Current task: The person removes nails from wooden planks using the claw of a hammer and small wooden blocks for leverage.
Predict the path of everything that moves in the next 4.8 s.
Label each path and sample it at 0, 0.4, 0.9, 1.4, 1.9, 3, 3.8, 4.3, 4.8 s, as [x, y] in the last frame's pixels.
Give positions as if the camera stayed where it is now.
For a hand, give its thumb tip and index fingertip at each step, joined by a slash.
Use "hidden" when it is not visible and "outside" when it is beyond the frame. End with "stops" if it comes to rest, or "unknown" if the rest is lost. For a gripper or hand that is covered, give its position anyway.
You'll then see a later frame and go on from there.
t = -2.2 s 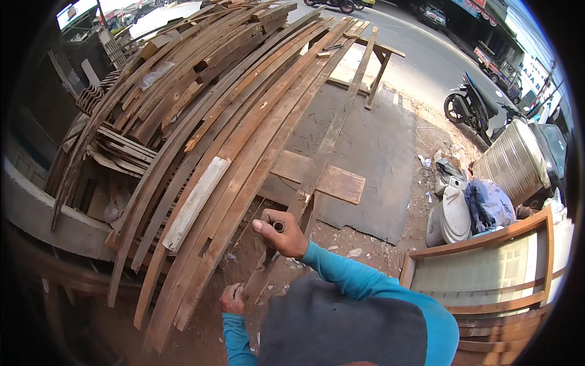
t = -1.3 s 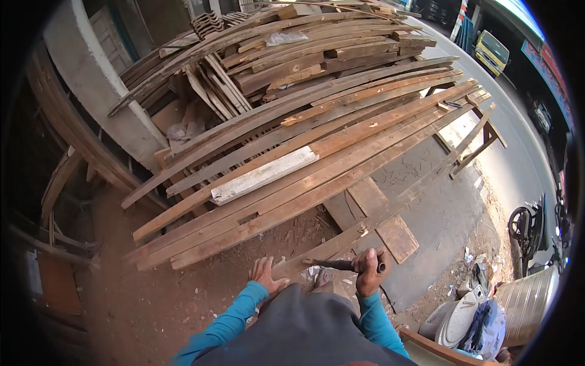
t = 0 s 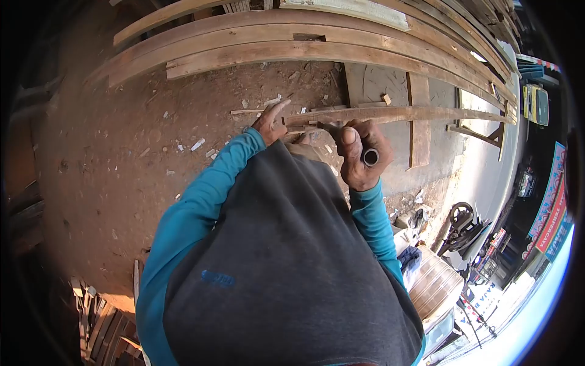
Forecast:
claw hammer with black pipe handle: [340, 135] [361, 141] [346, 157] [395, 129] [445, 156] [430, 204] [425, 207] [476, 190] [452, 178]
long narrow weathered wooden plank: [425, 113] [430, 113] [444, 118] [451, 121] [465, 126] [470, 134] [464, 143] [473, 147] [479, 146]
left hand: [285, 127]/[286, 103] [296, 135]/[297, 109] [301, 132]/[304, 108] [296, 129]/[295, 111] [340, 126]/[347, 114] [367, 129]/[352, 101] [356, 141]/[369, 129] [357, 143]/[369, 119] [356, 141]/[364, 120]
right hand: [346, 129]/[346, 136] [405, 140]/[389, 152] [387, 113]/[382, 125] [433, 101]/[421, 116] [477, 161]/[465, 163] [441, 194]/[432, 200] [444, 206]/[434, 208] [488, 204]/[480, 201] [447, 189]/[449, 179]

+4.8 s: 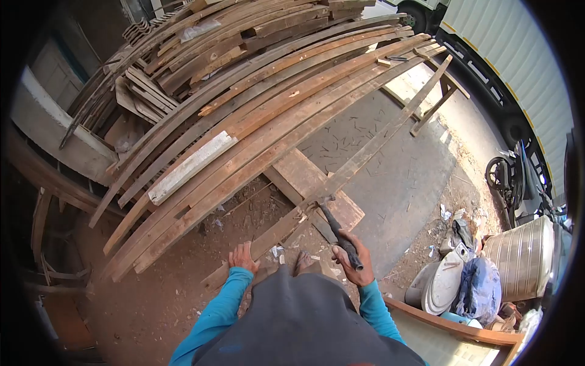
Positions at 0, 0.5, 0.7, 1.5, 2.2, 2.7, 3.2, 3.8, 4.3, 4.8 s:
claw hammer with black pipe handle: [338, 231] [333, 237] [332, 233] [354, 228] [346, 253] [347, 230] [336, 209] [349, 196] [337, 220] [330, 227]
long narrow weathered wooden plank: [367, 152] [365, 153] [357, 158] [343, 154] [355, 156] stops
left hand: [259, 261]/[249, 243] [257, 262]/[248, 244] [257, 262]/[248, 240] [242, 250]/[236, 240] [251, 260]/[243, 240] [257, 261]/[249, 246] stops
right hand: [335, 250]/[340, 234] [332, 270]/[337, 240] [332, 266]/[335, 234] [369, 224]/[351, 224] [339, 274]/[358, 250] [349, 218]/[340, 228] [331, 210]/[336, 218] [341, 198]/[347, 202] [336, 228]/[342, 229] [333, 237]/[338, 231]

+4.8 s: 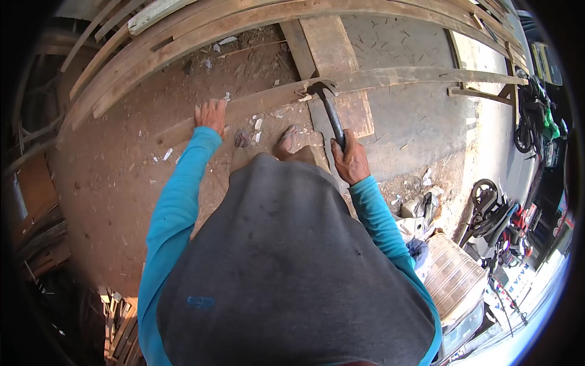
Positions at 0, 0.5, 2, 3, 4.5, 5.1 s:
claw hammer with black pipe handle: [336, 128] [342, 132] [435, 219] hidden [467, 129] [469, 133]
small light wooden block: [477, 22] [477, 22] [477, 22] [477, 22] [505, 57] [476, 117]
left hand: [225, 127]/[222, 105] [224, 125]/[222, 102] [366, 160]/[371, 154] [479, 68]/[480, 65] [495, 57]/[495, 49] [463, 122]/[454, 115]
right hand: [334, 142]/[343, 139] [333, 139]/[342, 138] [441, 224]/[437, 213] [448, 150]/[444, 154] [466, 126]/[462, 129] [467, 131]/[465, 130]

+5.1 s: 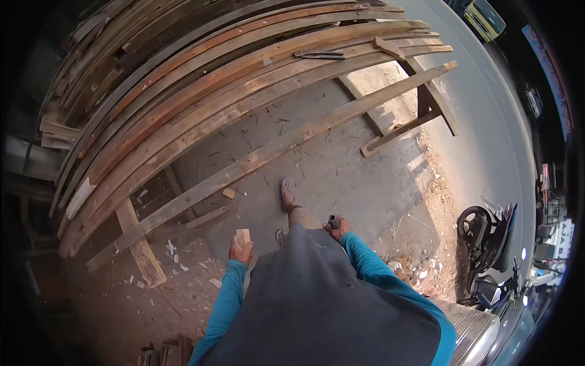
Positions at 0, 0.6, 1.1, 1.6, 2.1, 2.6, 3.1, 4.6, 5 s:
claw hammer with black pipe handle: [333, 224] [231, 224] [89, 241] [69, 262] [85, 260] [83, 267] [79, 268] [71, 217] [87, 204]
small light wooden block: [243, 238] [190, 255] [117, 267] [98, 261] [94, 270] [93, 272] [86, 274] [92, 239] [68, 233]
left hand: [252, 243]/[244, 238] [214, 249]/[205, 245] [140, 256]/[135, 261] [125, 249]/[121, 253] [123, 251]/[118, 253] [126, 250]/[122, 252] [108, 245]/[117, 258] [124, 240]/[112, 234] [139, 207]/[134, 201]
right hand: [323, 226]/[328, 223] [220, 226]/[222, 198] [71, 226]/[82, 215] [58, 253]/[64, 253] [70, 266]/[73, 260] [68, 271]/[71, 267] [62, 272]/[68, 271] [69, 205]/[79, 212] [81, 200]/[94, 201]

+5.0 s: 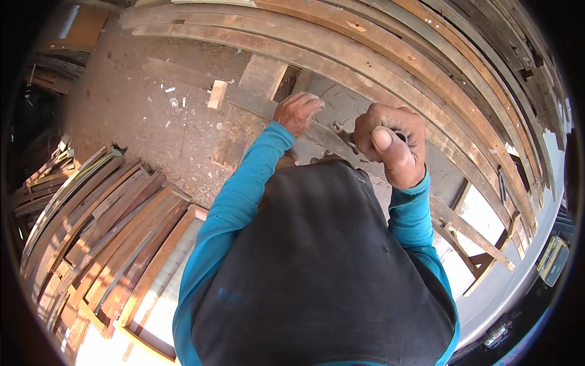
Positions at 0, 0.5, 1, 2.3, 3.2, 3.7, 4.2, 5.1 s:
claw hammer with black pipe handle: [358, 139] [295, 108] [151, 69] [127, 96] [121, 84] [127, 84] [160, 93] [288, 105]
small light wooden block: [218, 94] [191, 94] [152, 109] [165, 105] [178, 95] [178, 95] [178, 95] [264, 99]
left hand: [316, 113]/[320, 104] [224, 100]/[199, 96] [226, 104]/[215, 101] [222, 99]/[213, 103] [189, 63]/[177, 81] [191, 66]/[182, 81] [189, 67]/[183, 82] [274, 107]/[266, 88]
right hand: [372, 136]/[370, 147] [331, 67]/[335, 93] [120, 33]/[132, 42] [107, 84]/[118, 84] [108, 70]/[124, 71] [108, 66]/[123, 70] [143, 96]/[168, 90] [320, 71]/[324, 95]

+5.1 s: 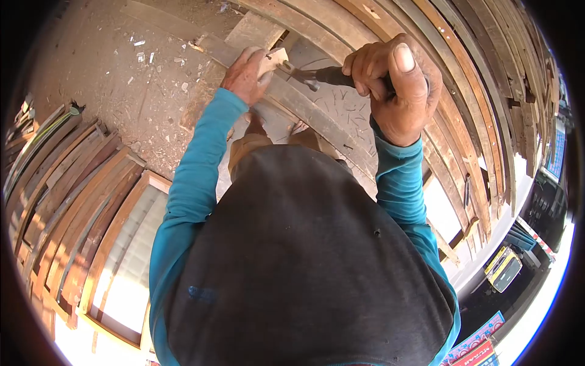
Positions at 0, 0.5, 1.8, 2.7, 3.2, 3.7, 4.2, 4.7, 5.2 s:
claw hammer with black pipe handle: [336, 76] [433, 206] [427, 225] [372, 189] [367, 174] [381, 182] [424, 225] [452, 208] [472, 249]
small light wooden block: [272, 60] [348, 132] [357, 194] [353, 166] [353, 164] [360, 161] [360, 161] [371, 155] hidden
left hand: [268, 73]/[263, 50] [339, 132]/[328, 106] [354, 193]/[344, 179] [355, 167]/[347, 158] [361, 172]/[344, 155] [318, 102]/[280, 110] [318, 103]/[282, 112] [368, 162]/[370, 152] [406, 171]/[423, 150]
right hand: [401, 54]/[380, 78] [475, 197]/[455, 202] [454, 215]/[444, 211] [341, 152]/[357, 162] [353, 121]/[364, 128] [367, 144]/[371, 151] [432, 245]/[436, 240] [475, 197]/[466, 199] [491, 248]/[482, 246]

